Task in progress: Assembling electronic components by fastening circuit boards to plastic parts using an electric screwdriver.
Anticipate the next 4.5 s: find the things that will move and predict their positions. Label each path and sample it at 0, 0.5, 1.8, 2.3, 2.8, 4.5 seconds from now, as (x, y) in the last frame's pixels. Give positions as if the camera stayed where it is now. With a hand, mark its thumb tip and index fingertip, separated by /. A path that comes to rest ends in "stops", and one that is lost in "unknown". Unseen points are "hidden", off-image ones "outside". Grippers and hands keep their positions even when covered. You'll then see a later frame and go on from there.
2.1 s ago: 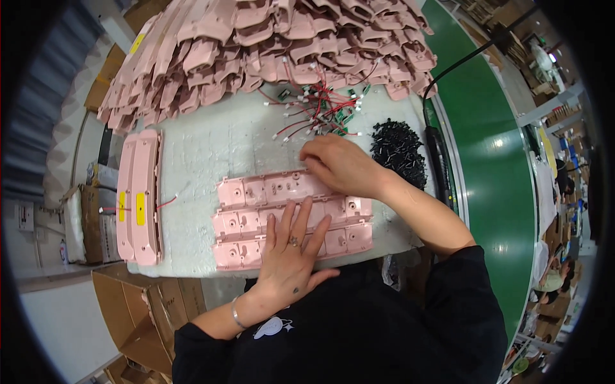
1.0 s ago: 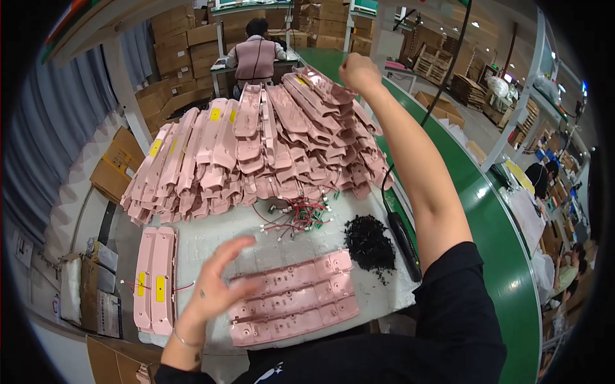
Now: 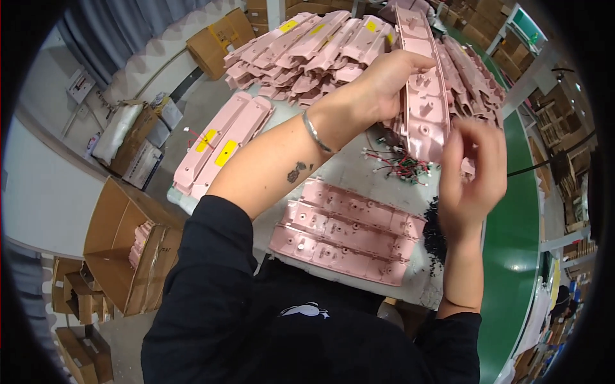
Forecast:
long pink plastic shell: (423, 84) (411, 67) (362, 182) (360, 187) stops
left hand: (432, 61)/(439, 67) (410, 41)/(424, 51) (360, 174)/(362, 168) (367, 201)/(375, 179) (427, 197)/(429, 194) (344, 180)/(347, 177)
right hand: (436, 141)/(442, 127) (287, 211)/(301, 161) (425, 159)/(420, 155) (465, 191)/(464, 185) (471, 225)/(473, 226) (473, 225)/(472, 226)

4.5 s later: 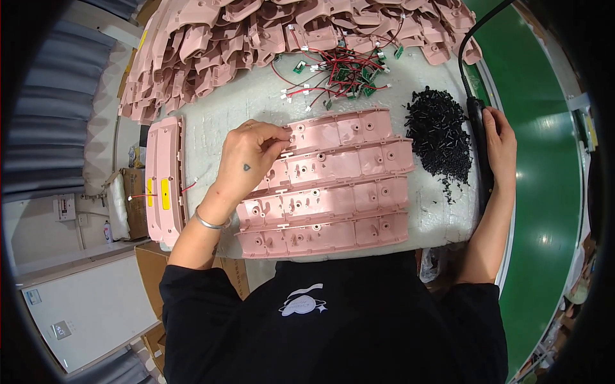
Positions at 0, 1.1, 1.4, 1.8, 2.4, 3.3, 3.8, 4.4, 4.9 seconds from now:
small black plastic pin: hidden hidden hidden hidden (389, 99) (297, 162) (302, 169) stops
left hand: (282, 141)/(283, 137) (289, 121)/(293, 110) (396, 96)/(405, 91) (400, 106)/(405, 102) (381, 94)/(392, 84) (295, 169)/(296, 158) (301, 174)/(301, 166) (380, 110)/(394, 108) (358, 115)/(367, 99)

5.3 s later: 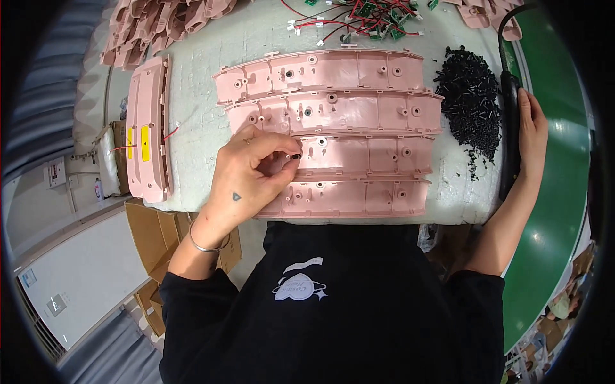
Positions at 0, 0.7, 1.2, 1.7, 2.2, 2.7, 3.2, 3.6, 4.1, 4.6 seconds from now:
black electric screwdriver: (511, 125) (511, 125) (511, 125) (511, 125) (511, 125) (511, 125) (511, 125) (513, 135) (581, 190) (565, 241)
small black plastic pin: hidden hidden hidden (440, 51) (326, 150) (296, 198) (299, 192) hidden hidden hidden
left hand: (288, 164)/(293, 150) (328, 85)/(341, 73) (438, 49)/(441, 44) (435, 48)/(439, 41) (310, 157)/(323, 144) (289, 202)/(294, 193) (293, 200)/(295, 189) (293, 204)/(293, 197) (314, 202)/(319, 196) (345, 201)/(352, 195)
right hand: (521, 89)/(515, 88) (522, 91)/(519, 90) (516, 88)/(512, 92) (515, 90)/(512, 94) (524, 87)/(520, 85) (524, 87)/(519, 87) (522, 91)/(522, 89) (501, 130)/(521, 116) (568, 185)/(562, 121) (570, 225)/(582, 191)

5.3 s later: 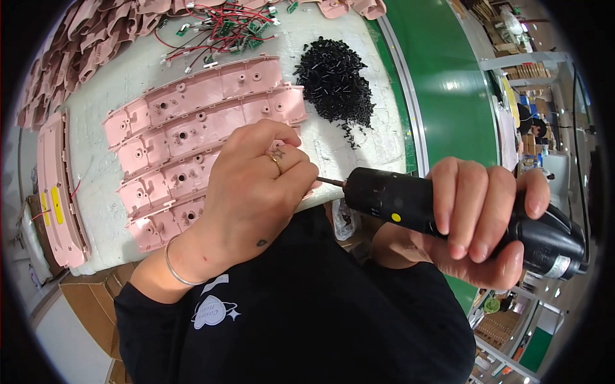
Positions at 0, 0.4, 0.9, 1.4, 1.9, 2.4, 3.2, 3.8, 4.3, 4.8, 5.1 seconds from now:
black electric screwdriver: (456, 213) (454, 225) (439, 259) (495, 240) (492, 200) (459, 216) (463, 228) (413, 220) (194, 317) (159, 325) (143, 323)
green circuit board with red wire: hidden hidden hidden hidden (143, 57) (128, 47) (149, 68) (44, 152) (196, 222) (200, 217) (200, 216)
left hand: (302, 182)/(301, 173) (303, 181)/(298, 167) (278, 170)/(270, 144) (186, 38)/(191, 25) (154, 52)/(148, 48) (118, 62)/(122, 52) (147, 69)/(160, 59) (66, 152)/(55, 124) (194, 229)/(191, 223) (204, 225)/(198, 218) (204, 224)/(199, 218)
right hand: (510, 266)/(539, 204) (515, 287)/(547, 233) (486, 293)/(530, 236) (474, 225)/(501, 170) (453, 193)/(479, 139) (471, 203)/(496, 145) (465, 210)/(493, 153) (472, 212)/(499, 151) (271, 358)/(279, 340) (231, 346)/(218, 339) (192, 341)/(191, 330)

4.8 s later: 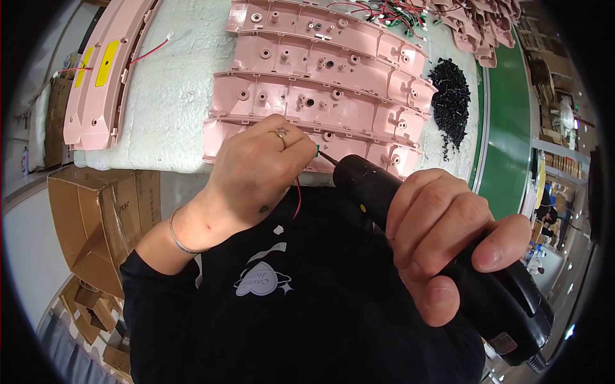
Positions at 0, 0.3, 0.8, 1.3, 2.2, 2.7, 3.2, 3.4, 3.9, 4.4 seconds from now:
black electric screwdriver: (442, 248) (427, 249) (461, 282) (520, 200) (538, 224) (545, 228) (542, 246) (541, 249) (541, 245) (541, 244)
green circuit board with red wire: (315, 151) (314, 150) (313, 149) (317, 146) (337, 147) (352, 148) hidden hidden hidden hidden
left hand: (300, 163)/(302, 152) (304, 162)/(310, 152) (290, 159)/(298, 151) (298, 158)/(304, 148) (458, 152)/(466, 143) (464, 142)/(463, 137) (475, 149)/(474, 145) (470, 149)/(471, 143) (460, 144)/(467, 138) (456, 139)/(469, 136)
right hand: (421, 295)/(496, 257) (378, 291)/(448, 260) (406, 279)/(423, 261) (524, 186)/(534, 175) (549, 231)/(567, 214) (555, 262)/(573, 246) (557, 294)/(569, 278) (557, 296)/(569, 280) (555, 292)/(569, 276) (556, 293)/(572, 276)

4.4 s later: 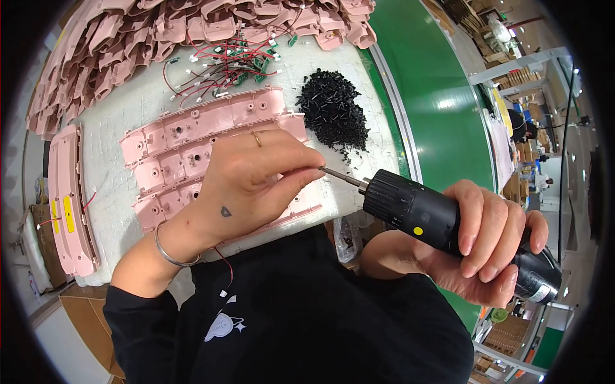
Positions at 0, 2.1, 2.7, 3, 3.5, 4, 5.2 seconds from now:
black electric screwdriver: (459, 230) (180, 306) (223, 312) (241, 309) (247, 310) (203, 296) (238, 301)
left hand: (307, 171)/(317, 161) (215, 238)/(205, 233) (211, 245)/(199, 241) (214, 247)/(201, 241) (220, 259)/(207, 248) (225, 254)/(212, 223) (216, 249)/(207, 224)
right hand: (509, 283)/(539, 244) (186, 332)/(180, 313) outside/(240, 380) outside outside (215, 335)/(203, 315) (219, 334)/(220, 325)

